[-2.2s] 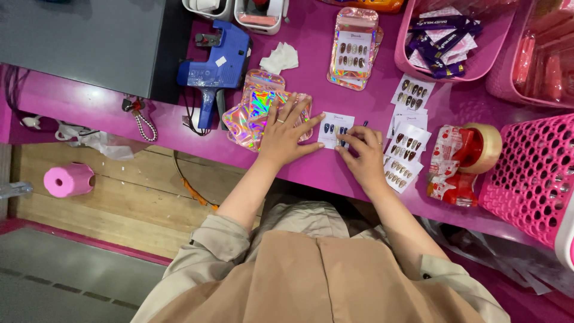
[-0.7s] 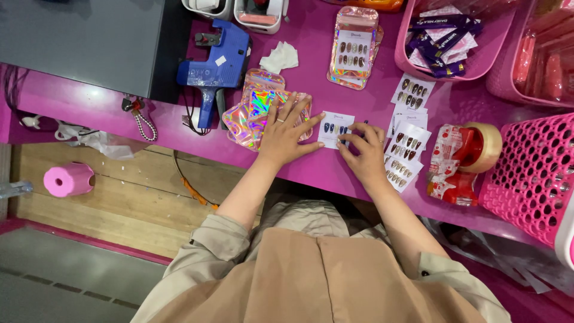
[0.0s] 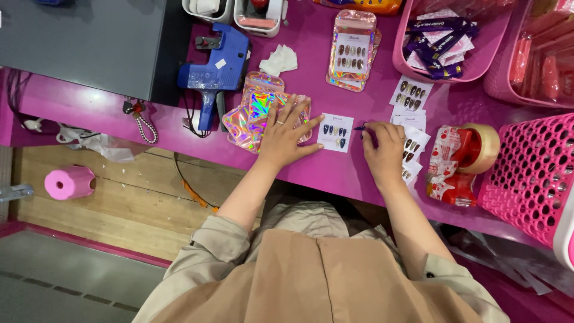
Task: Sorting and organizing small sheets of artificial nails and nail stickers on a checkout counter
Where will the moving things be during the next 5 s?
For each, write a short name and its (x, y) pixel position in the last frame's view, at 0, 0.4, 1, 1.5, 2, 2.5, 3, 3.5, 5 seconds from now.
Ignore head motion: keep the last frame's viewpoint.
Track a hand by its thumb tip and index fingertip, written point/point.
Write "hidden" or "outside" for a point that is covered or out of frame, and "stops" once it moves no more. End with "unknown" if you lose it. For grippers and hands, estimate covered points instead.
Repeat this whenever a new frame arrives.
dark blue artificial nail: hidden hidden (369, 132) (369, 129) (364, 126) (352, 132) (337, 140) stops
right hand: (365, 132)/(366, 126) (363, 129)/(363, 123) (376, 128)/(374, 122) (367, 133)/(368, 126) (367, 126)/(365, 121) (349, 133)/(353, 126) (333, 143)/(337, 133) (330, 144)/(332, 134) (332, 143)/(334, 136)

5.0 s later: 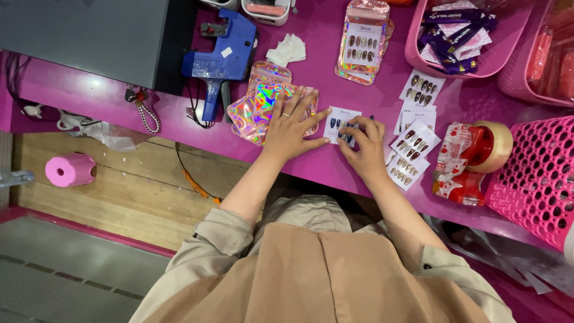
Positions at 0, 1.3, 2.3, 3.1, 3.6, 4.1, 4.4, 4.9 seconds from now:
right hand: (338, 138)/(341, 130) (340, 138)/(341, 130) (341, 137)/(342, 131) (378, 123)/(377, 114) (366, 122)/(371, 119) (370, 123)/(363, 122) (365, 125)/(367, 118) (358, 125)/(363, 118)

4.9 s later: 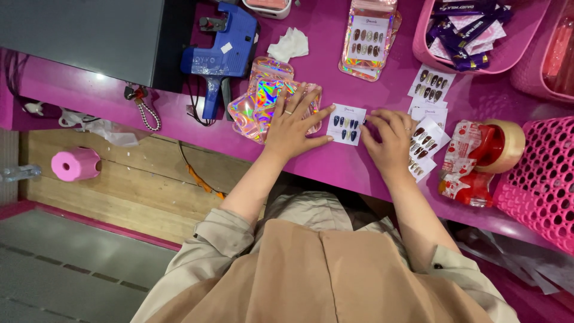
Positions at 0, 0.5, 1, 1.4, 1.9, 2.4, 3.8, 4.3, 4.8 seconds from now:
dark blue artificial nail: (365, 122) (341, 134) stops
dark blue artificial nail: hidden (373, 117) (373, 117) (373, 117) (373, 117) (373, 117) (373, 117) (369, 120) (359, 123)
right hand: (362, 124)/(367, 117) (337, 135)/(341, 128) (337, 136)/(338, 128) (337, 136)/(338, 126) (338, 134)/(340, 128) (337, 135)/(340, 129) (376, 124)/(376, 116) (369, 126)/(370, 120) (363, 123)/(362, 117)

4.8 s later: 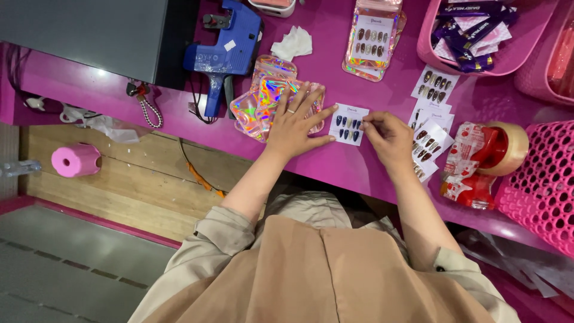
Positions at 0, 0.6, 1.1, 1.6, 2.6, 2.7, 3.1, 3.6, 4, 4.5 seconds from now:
dark blue artificial nail: (363, 123) (362, 126) (362, 141) (363, 138) (365, 147) (364, 147) (377, 135) (368, 123) (339, 134) (337, 134)
right hand: (366, 123)/(365, 117) (362, 133)/(365, 114) (362, 149)/(369, 128) (364, 147)/(369, 128) (368, 155)/(365, 136) (368, 154)/(364, 136) (379, 142)/(379, 125) (365, 129)/(371, 114) (337, 137)/(338, 128) (336, 137)/(336, 129)

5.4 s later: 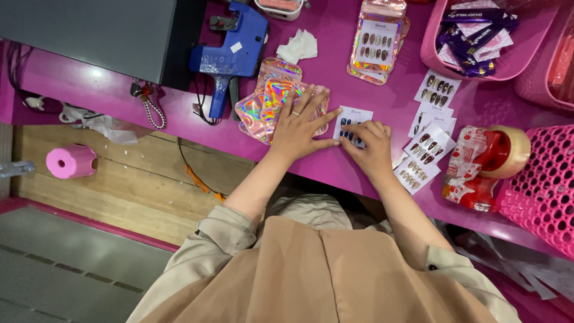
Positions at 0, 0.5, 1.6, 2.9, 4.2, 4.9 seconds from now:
right hand: (340, 137)/(342, 129) (340, 136)/(343, 130) (344, 137)/(347, 128) (351, 138)/(355, 132) (361, 135)/(364, 129) (361, 141)/(365, 134)

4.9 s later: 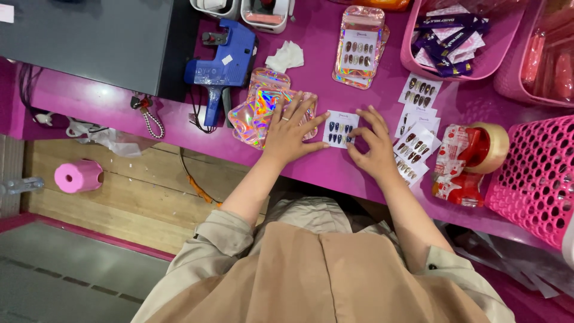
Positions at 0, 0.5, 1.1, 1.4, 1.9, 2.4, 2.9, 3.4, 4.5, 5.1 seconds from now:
left hand: (327, 147)/(327, 116) (328, 148)/(328, 115) (327, 148)/(327, 115) (328, 148)/(327, 116) (328, 149)/(328, 116) (326, 151)/(328, 115) (312, 148)/(325, 119) (312, 143)/(310, 117) (318, 133)/(314, 109) (323, 141)/(336, 105)
right hand: (348, 142)/(351, 134) (348, 142)/(351, 135) (358, 140)/(356, 133) (352, 142)/(355, 135) (342, 151)/(354, 120) (342, 148)/(353, 118) (341, 149)/(350, 118) (343, 143)/(353, 114) (342, 142)/(354, 115) (359, 127)/(360, 118)

